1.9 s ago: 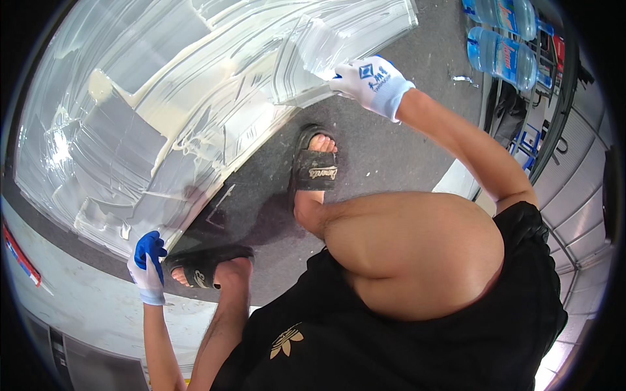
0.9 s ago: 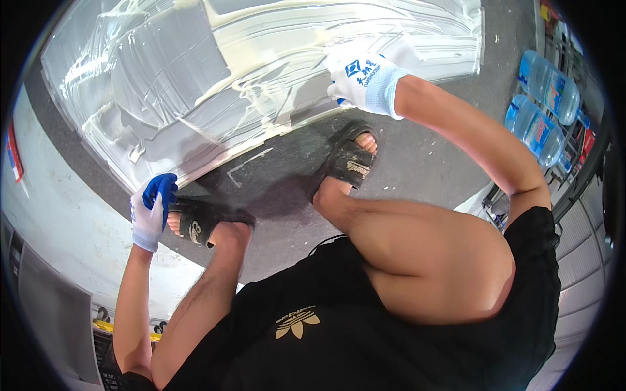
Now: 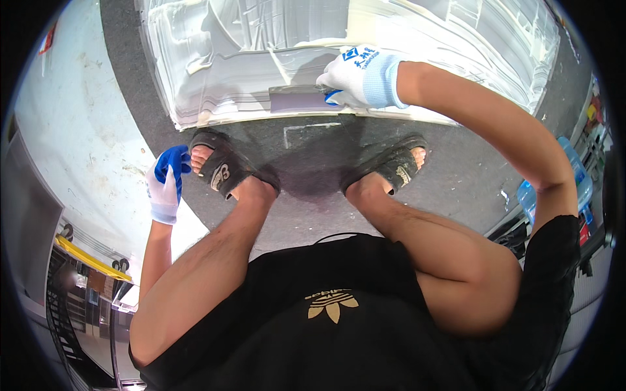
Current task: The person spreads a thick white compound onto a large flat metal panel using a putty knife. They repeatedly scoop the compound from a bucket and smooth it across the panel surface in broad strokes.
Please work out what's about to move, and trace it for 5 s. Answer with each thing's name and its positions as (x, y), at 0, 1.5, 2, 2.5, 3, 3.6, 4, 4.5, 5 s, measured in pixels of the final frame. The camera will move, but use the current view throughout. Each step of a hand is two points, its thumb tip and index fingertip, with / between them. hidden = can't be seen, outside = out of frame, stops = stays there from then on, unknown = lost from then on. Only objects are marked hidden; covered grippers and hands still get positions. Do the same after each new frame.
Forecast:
wide metal putty knife: (298, 90) outside outside (219, 93) (219, 108) (189, 60) (213, 111) (187, 107) outside
left hand: (174, 159)/(181, 149) (181, 164)/(187, 155) (178, 164)/(184, 158) (181, 167)/(187, 159) (180, 165)/(187, 159) (181, 168)/(187, 159) (182, 166)/(189, 159) (183, 167)/(188, 159) (184, 170)/(190, 164)
right hand: (335, 98)/(331, 88) outside outside (250, 94)/(248, 81) (253, 103)/(253, 97) (224, 62)/(225, 51) (243, 98)/(240, 97) (216, 105)/(215, 100) outside

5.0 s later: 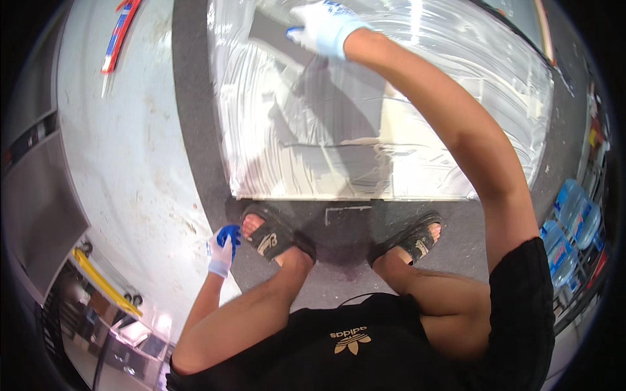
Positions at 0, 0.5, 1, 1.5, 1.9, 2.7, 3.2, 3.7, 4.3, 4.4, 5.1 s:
wide metal putty knife: (276, 27) (458, 33) (334, 152) (327, 182) (369, 62) (463, 86) (489, 92) (434, 64) (530, 110) (536, 116) (386, 53)
left hand: (230, 232)/(236, 228) (227, 232)/(231, 226) (228, 233)/(233, 228) (225, 230)/(230, 225) (225, 229)/(230, 225) (222, 226)/(226, 221) (221, 222)/(223, 217) (223, 219)/(223, 204) (451, 153)/(462, 139) (438, 164)/(450, 149) (331, 257)/(345, 234)
right hand: (288, 32)/(298, 25) (467, 34)/(470, 46) (369, 174)/(366, 164) (355, 186)/(348, 180) (390, 74)/(390, 68) (473, 100)/(476, 96) (487, 112)/(492, 109) (438, 93)/(436, 79) (521, 117)/(519, 119) (530, 122)/(529, 123) (396, 94)/(394, 87)

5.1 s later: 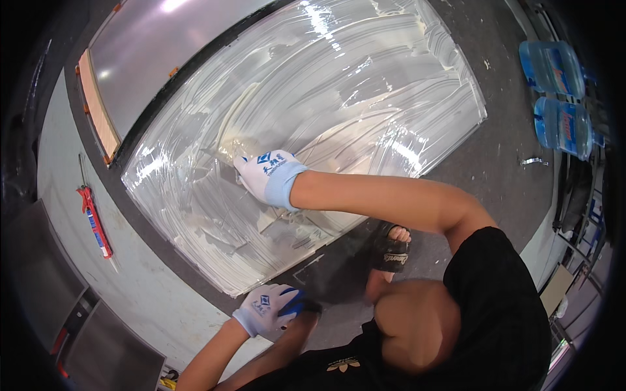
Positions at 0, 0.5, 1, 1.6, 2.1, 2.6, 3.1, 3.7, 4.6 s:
wide metal putty knife: (223, 158) (295, 57) (265, 122) (268, 247) (409, 140) (486, 102) (396, 159) (391, 110) (260, 200)
left hand: (295, 315)/(298, 294) (297, 317)/(298, 300) (303, 321)/(303, 306) (299, 323)/(301, 310) (289, 316)/(294, 303) (288, 315)/(293, 302) (289, 315)/(294, 301) (288, 312)/(291, 300) (296, 314)/(300, 303)
right hand: (251, 180)/(253, 170) (290, 72)/(300, 66) (273, 136)/(284, 128) (290, 256)/(294, 245) (427, 157)/(430, 142) (491, 117)/(495, 113) (404, 189)/(411, 187) (412, 126)/(413, 116) (286, 206)/(291, 197)

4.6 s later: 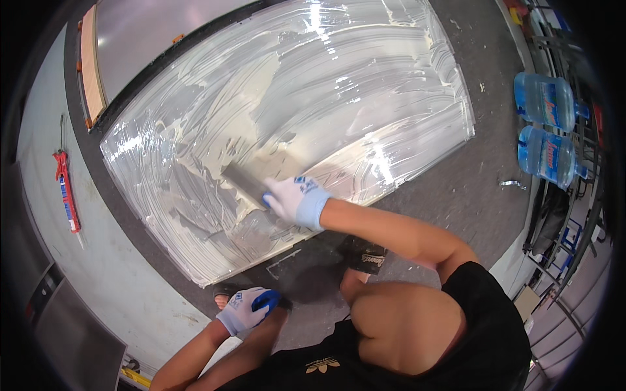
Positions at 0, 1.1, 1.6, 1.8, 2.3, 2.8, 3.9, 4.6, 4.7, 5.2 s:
wide metal putty knife: (246, 183) (147, 161) (366, 13) (294, 58) (216, 108) (448, 34) (432, 89) (251, 186) (228, 149) (258, 154)
left hand: (270, 307)/(275, 296) (282, 310)/(285, 298) (266, 302)/(264, 292) (249, 285)/(250, 268) (262, 298)/(267, 281) (256, 289)/(261, 276) (253, 297)/(255, 282) (234, 184)/(232, 178) (211, 150)/(212, 136) (266, 180)/(260, 155)
right hand: (272, 192)/(278, 185) (159, 162)/(172, 150) (360, 21)/(368, 13) (298, 69)/(295, 49) (237, 119)/(243, 111) (448, 47)/(450, 45) (427, 107)/(430, 97) (283, 182)/(280, 157) (305, 149)/(305, 120) (446, 150)/(448, 140)

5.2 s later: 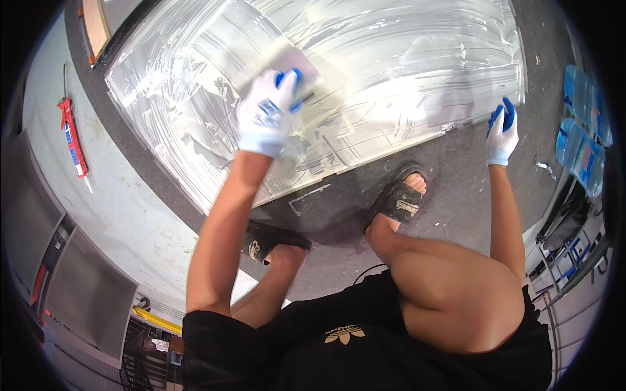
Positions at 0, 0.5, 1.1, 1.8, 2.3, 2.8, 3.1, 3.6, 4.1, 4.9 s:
wide metal putty knife: (291, 70) (213, 119) (399, 50) (413, 7) (446, 10) (371, 56) (208, 117) (376, 64) (420, 21) (140, 97)
left hand: (299, 100)/(294, 71) (198, 132)/(198, 128) (386, 56)/(370, 66) (399, 1)/(383, 6) outside/(421, 3) (350, 57)/(338, 63) (192, 120)/(191, 133) (411, 79)/(388, 81) (422, 20)/(398, 24) (136, 90)/(129, 97)
right hand: (498, 108)/(501, 99) (515, 136)/(513, 145) (506, 136)/(511, 147) stops

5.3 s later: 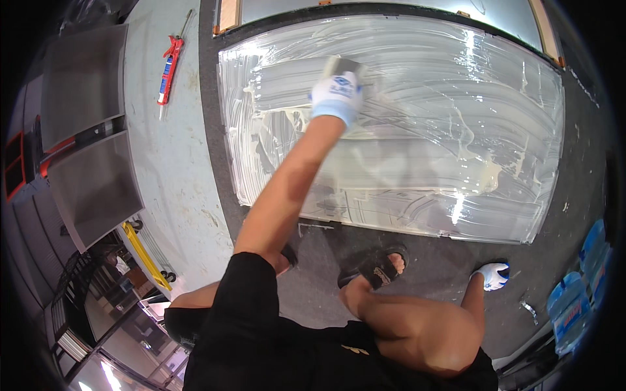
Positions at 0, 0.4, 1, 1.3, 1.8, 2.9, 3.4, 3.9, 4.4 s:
wide metal putty knife: (343, 70) (312, 71) (509, 97) (498, 97) (504, 82) (543, 83) (539, 78) (490, 54) (429, 168)
left hand: (356, 82)/(346, 80) (325, 71)/(313, 70) (523, 122)/(504, 114) (505, 98)/(489, 96) (500, 69)/(488, 76) (542, 69)/(532, 68) (536, 64)/(525, 63) (487, 38)/(476, 43) (415, 162)/(407, 163)
right hand: (507, 264)/(505, 276) (506, 265)/(505, 278) (505, 264)/(505, 276) (502, 264)/(504, 276) (499, 264)/(502, 277) stops

